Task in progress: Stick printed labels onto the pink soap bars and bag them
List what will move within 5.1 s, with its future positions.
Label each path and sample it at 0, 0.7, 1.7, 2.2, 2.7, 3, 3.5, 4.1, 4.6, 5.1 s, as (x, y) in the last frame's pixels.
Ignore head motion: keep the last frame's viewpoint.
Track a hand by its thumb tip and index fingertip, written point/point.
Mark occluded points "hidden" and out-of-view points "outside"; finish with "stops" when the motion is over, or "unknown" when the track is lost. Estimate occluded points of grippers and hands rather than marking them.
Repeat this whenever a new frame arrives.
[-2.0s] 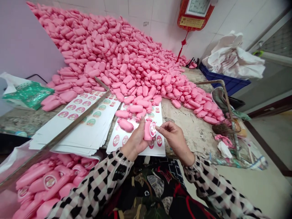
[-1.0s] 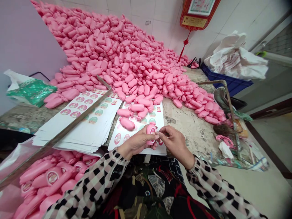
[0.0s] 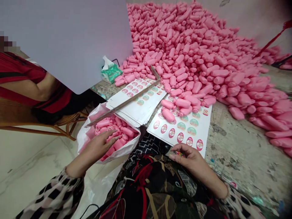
white woven sack: (109, 135) (105, 137) hidden hidden (97, 150) (98, 151) (97, 151) (88, 147) (77, 146) (82, 141)
L-shaped metal bar: (130, 100) (130, 100) (120, 102) (115, 91) (112, 92) stops
small metal tweezers: (178, 153) (144, 140) hidden hidden (116, 127) (129, 128) (120, 134) (119, 119) (127, 110) (129, 113)
left hand: (118, 137)/(116, 131) (116, 159)/(116, 160) unknown
right hand: (171, 156)/(171, 153) (139, 143)/(140, 145) (107, 116)/(107, 115) (98, 98)/(97, 97) (118, 127)/(119, 127) (126, 130)/(126, 133) (119, 136)/(121, 138) (119, 121)/(121, 125) (125, 113)/(128, 117) (125, 116)/(129, 115)

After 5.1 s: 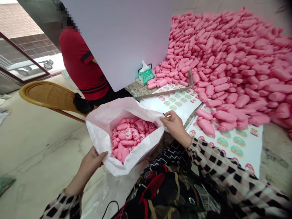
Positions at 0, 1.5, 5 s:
white woven sack: (124, 135) (122, 140) (109, 143)
small metal tweezers: (166, 116) (164, 137) (153, 135)
left hand: (107, 152)/(103, 150) (110, 111)/(109, 103) (93, 110)/(83, 102)
right hand: (162, 119)/(165, 118) (160, 137)/(169, 145) (148, 137)/(157, 143)

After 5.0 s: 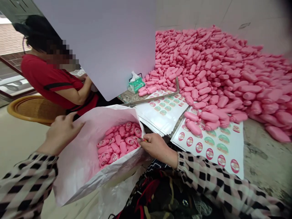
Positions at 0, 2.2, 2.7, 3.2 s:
white woven sack: (100, 152) (110, 138) (111, 137) hidden
small metal tweezers: (143, 140) hidden hidden (180, 162)
left hand: (85, 120)/(75, 113) (87, 125)/(83, 127) (75, 131)/(78, 135) unknown
right hand: (139, 142)/(147, 148) (145, 131)/(149, 136) (143, 133)/(151, 141) (171, 165)/(179, 169)

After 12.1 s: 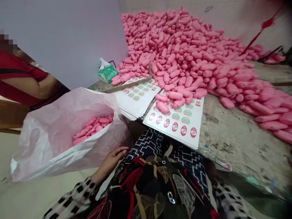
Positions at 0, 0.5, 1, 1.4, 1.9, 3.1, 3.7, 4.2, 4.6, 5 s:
pink soap bar: (162, 108) (162, 108) (162, 108) (160, 105) (164, 112) (186, 141) (186, 143) (186, 144) stops
left hand: (128, 151)/(130, 149) (139, 145)/(143, 141) (154, 131)/(159, 130) (152, 114)/(155, 113) (168, 105)/(168, 106) (184, 142)/(195, 138) (183, 145)/(196, 139) (184, 146)/(197, 141) stops

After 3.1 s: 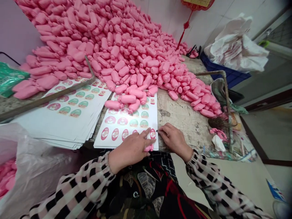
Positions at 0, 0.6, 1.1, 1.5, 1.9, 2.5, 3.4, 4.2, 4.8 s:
pink soap bar: (148, 147) (148, 149) (149, 150) (149, 151) (149, 152) (136, 134) (136, 137) (140, 141) hidden
oval pink label: (153, 134) (153, 134) (153, 134) (153, 134) (154, 134) (152, 130) (138, 137) (142, 138) hidden
small metal tweezers: (159, 131) (159, 133) (158, 132) (160, 133) (162, 134) (158, 131) (144, 136) (155, 132) hidden
left hand: (146, 152)/(155, 142) (146, 155)/(156, 143) (147, 155)/(157, 144) (146, 154)/(157, 144) (146, 155)/(158, 143) (131, 119)/(143, 125) (129, 122)/(142, 126) (148, 149)/(146, 137) unknown
right hand: (160, 131)/(159, 132) (160, 133)/(159, 134) (157, 132)/(159, 135) (156, 132)/(159, 135) (159, 134)/(161, 135) (157, 131)/(160, 131) (141, 136)/(145, 138) (146, 137)/(150, 129) (175, 100)/(174, 99)

